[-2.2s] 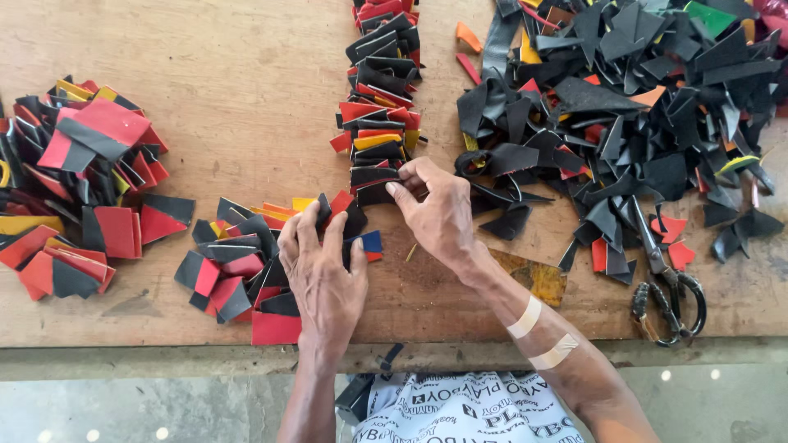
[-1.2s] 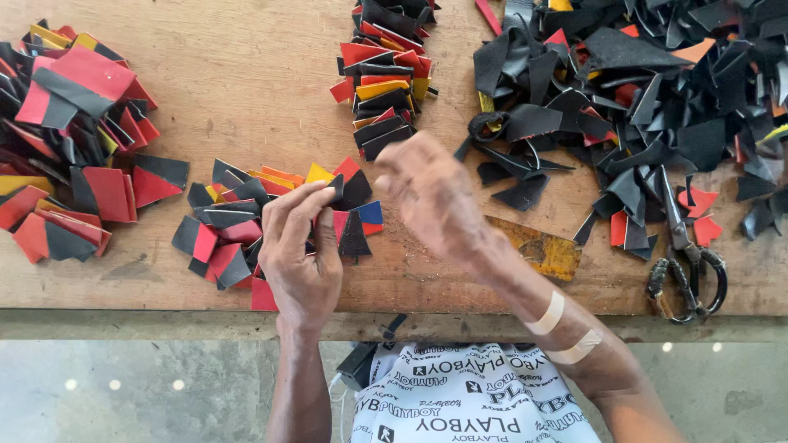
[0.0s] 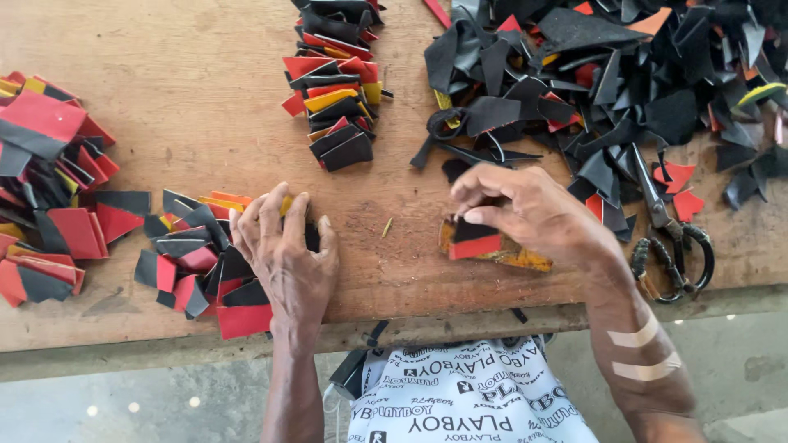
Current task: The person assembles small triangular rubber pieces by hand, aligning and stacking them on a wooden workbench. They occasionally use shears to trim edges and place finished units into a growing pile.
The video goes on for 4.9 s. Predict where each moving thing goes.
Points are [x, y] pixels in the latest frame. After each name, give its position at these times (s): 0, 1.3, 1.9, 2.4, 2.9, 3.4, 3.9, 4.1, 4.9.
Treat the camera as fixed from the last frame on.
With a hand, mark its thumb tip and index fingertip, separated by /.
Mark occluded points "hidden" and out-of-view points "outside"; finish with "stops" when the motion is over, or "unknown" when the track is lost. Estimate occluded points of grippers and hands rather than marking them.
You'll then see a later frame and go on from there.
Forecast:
metal shears with wrapped handles: [665, 225] [665, 225] [665, 225] [665, 225] [665, 225] [665, 225] [665, 225] [665, 225] [704, 273]
red and black joined rubber piece: [475, 239] [500, 252] [499, 256] [496, 252] [491, 256] [502, 259] [500, 261] [499, 260] [477, 230]
rusty yellow rectangular plate: [499, 249] [543, 223] [516, 243] stops
left hand: [330, 219]/[303, 191] [472, 272]/[479, 203] [459, 280]/[471, 209] [458, 278]/[469, 209] [461, 279]/[471, 210] [456, 279]/[468, 214] [456, 277]/[466, 216] [460, 274]/[464, 213] [490, 240]/[483, 212]
right hand: [472, 211]/[459, 186] [514, 268]/[514, 219] [501, 289]/[517, 218] [500, 290]/[518, 220] [489, 292]/[513, 220] [502, 288]/[514, 221] [497, 293]/[521, 225] [517, 290]/[546, 230] [670, 304]/[677, 286]

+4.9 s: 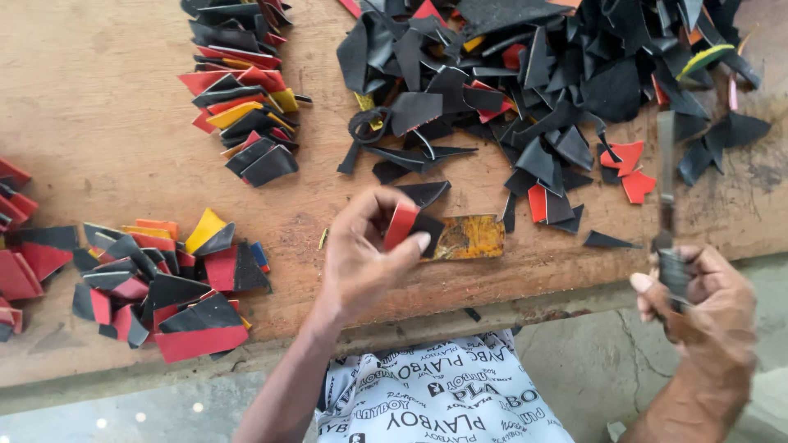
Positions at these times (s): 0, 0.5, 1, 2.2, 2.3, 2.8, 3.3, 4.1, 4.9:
metal shears with wrapped handles: [667, 246] [473, 257] [462, 251] [469, 249] [472, 250] [470, 246] [587, 202] [603, 214] [628, 192]
red and black joined rubber piece: [412, 230] [424, 155] [406, 146] [426, 165] [432, 174] [427, 182] [435, 217] [447, 258] [446, 255]
rusty yellow rectangular plate: [451, 237] [451, 237] [451, 237] [451, 237] [451, 237] [451, 237] [451, 237] [442, 245] [463, 250]
left hand: [428, 239]/[415, 211] [440, 173]/[432, 149] [425, 165]/[419, 128] [440, 185]/[438, 146] [446, 191]/[447, 156] [445, 198]/[445, 164] [430, 215]/[429, 175] [404, 274]/[400, 224] [394, 227]/[404, 184]
right hand: [642, 280]/[649, 260] [446, 286]/[451, 259] [438, 265]/[454, 259] [439, 260]/[458, 260] [440, 259]/[459, 256] [452, 251]/[463, 262] [561, 235]/[604, 227] [443, 282]/[458, 227] [599, 209]/[589, 179]

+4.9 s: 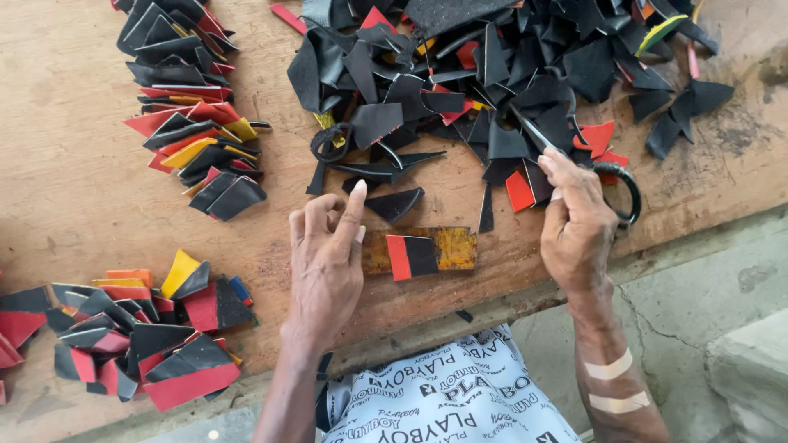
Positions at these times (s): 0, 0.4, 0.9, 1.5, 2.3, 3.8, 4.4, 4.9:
small red rubber piece: [520, 190] [519, 188] [513, 200] [420, 228] [410, 110] stops
dark four-sided rubber piece: [539, 185] [539, 185] [539, 185] [539, 185] hidden [412, 235] stops
left hand: [360, 233]/[363, 190] [369, 242]/[366, 217] [378, 254]/[374, 231] [407, 294]/[406, 259] [407, 294]/[409, 262] [406, 291]/[406, 262] [404, 300]/[393, 264] [425, 286]/[381, 264]
right hand: [561, 186]/[546, 159] [519, 206]/[536, 180] [514, 204]/[523, 190] [438, 225]/[436, 215] [518, 135]/[512, 115] [406, 230]/[397, 219] [466, 201]/[454, 188] [431, 245]/[428, 216]

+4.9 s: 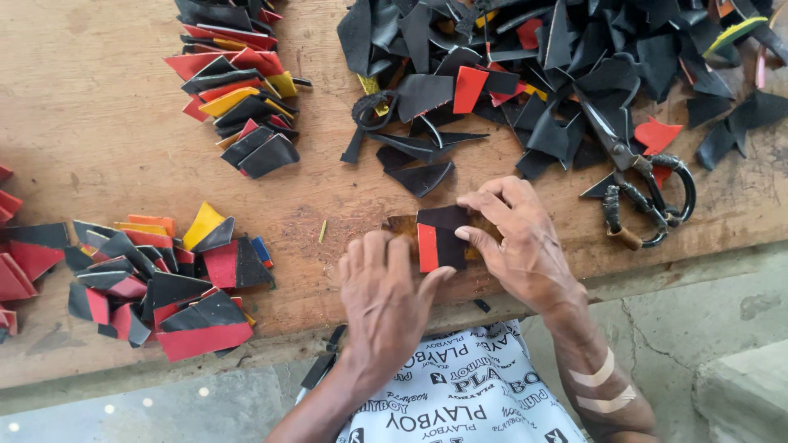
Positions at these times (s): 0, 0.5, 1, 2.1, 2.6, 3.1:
red and black joined rubber piece: [440, 249] [416, 255] [266, 163] [237, 152] stops
dark four-sided rubber piece: [443, 218] [456, 208] [338, 213] [247, 176] stops
rusty yellow rectangular plate: [441, 231] [439, 241] [443, 248] stops
left hand: [451, 272]/[408, 245] [416, 261]/[410, 253] [249, 164]/[262, 132] [191, 220]/[169, 193] [323, 244]/[308, 210] [407, 236]/[362, 162]
right hand: [462, 231]/[465, 201] [467, 218]/[474, 200] [353, 211]/[347, 193] [261, 193]/[263, 147] [375, 190]/[365, 179] [597, 191]/[647, 162]

